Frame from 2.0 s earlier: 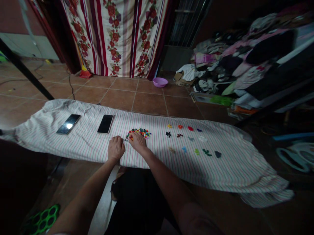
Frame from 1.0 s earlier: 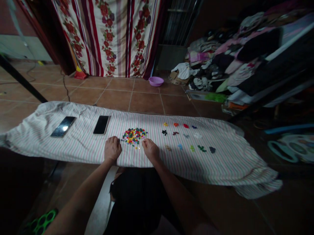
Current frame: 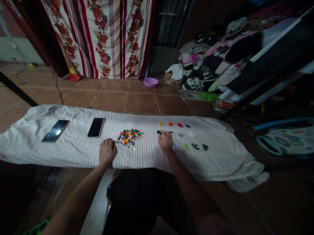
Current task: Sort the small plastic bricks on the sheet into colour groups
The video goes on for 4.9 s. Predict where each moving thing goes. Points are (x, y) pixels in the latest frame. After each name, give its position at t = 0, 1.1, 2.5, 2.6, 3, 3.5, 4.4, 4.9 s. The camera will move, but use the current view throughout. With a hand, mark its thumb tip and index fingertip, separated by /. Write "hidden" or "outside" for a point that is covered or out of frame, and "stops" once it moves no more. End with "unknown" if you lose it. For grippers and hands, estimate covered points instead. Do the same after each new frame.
small dark green brick: hidden hidden hidden hidden hidden hidden (133, 139) (144, 140)
right hand: (161, 136)/(159, 131) (150, 139)/(146, 134) (122, 138)/(121, 137) (122, 137)/(121, 137) (121, 137)/(121, 136) (121, 137)/(122, 136) (134, 141)/(133, 136) (145, 142)/(143, 139)

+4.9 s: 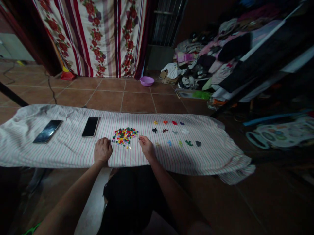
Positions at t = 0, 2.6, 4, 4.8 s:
small white brick: (130, 148) (130, 148) (124, 142) (150, 136)

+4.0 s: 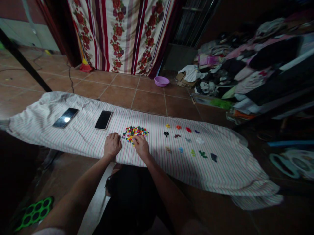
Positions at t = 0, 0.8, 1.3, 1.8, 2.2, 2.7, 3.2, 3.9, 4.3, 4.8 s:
small white brick: (134, 140) (161, 139) (189, 140) (189, 139) (188, 138) hidden hidden hidden hidden hidden
small grey brick: hidden hidden hidden hidden hidden hidden hidden hidden (134, 139) (143, 142)
right hand: (134, 140)/(132, 138) (162, 141)/(160, 138) (191, 142)/(188, 139) unknown

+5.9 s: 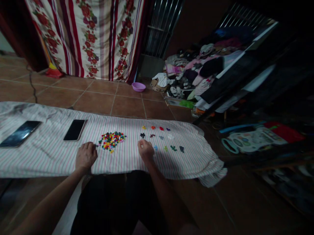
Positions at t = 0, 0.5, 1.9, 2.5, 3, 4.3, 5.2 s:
small grey brick: (140, 143) (157, 142) (164, 138) hidden hidden hidden hidden
left hand: (94, 149)/(95, 147) (95, 149)/(95, 147) (94, 149)/(95, 147) (94, 149)/(95, 147) (95, 149)/(96, 147) (96, 149)/(99, 142) (97, 148)/(99, 142)
right hand: (141, 143)/(140, 144) (156, 142)/(155, 141) (166, 141)/(164, 138) (142, 137)/(140, 135) (119, 147)/(115, 143) (104, 149)/(105, 140) (118, 139)/(114, 139)

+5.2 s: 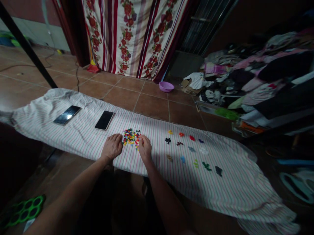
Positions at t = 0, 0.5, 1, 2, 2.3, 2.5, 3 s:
pile of mixed-colour plastic bricks: (131, 138) (134, 139) (137, 140) (138, 138) (138, 136) stops
left hand: (121, 143)/(123, 137) (125, 144)/(124, 133) (131, 141)/(133, 132) (135, 140)/(140, 136) (141, 146)/(143, 140) (138, 146)/(140, 140) (139, 146)/(143, 139)
right hand: (141, 139)/(138, 137) (146, 134)/(140, 132) (143, 133)/(141, 127) (145, 138)/(141, 135) (145, 135)/(141, 132) (144, 135)/(142, 133) (146, 137)/(143, 136)

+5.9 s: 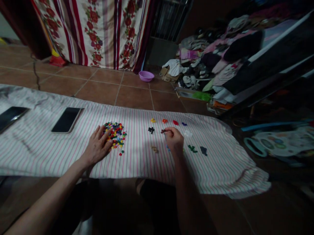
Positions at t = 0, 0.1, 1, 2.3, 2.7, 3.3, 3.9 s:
right hand: (169, 133)/(165, 131) (159, 132)/(154, 130) (117, 144)/(115, 145) (110, 152)/(108, 151) (114, 155)/(111, 151) (134, 149)/(131, 148) (165, 144)/(163, 142)

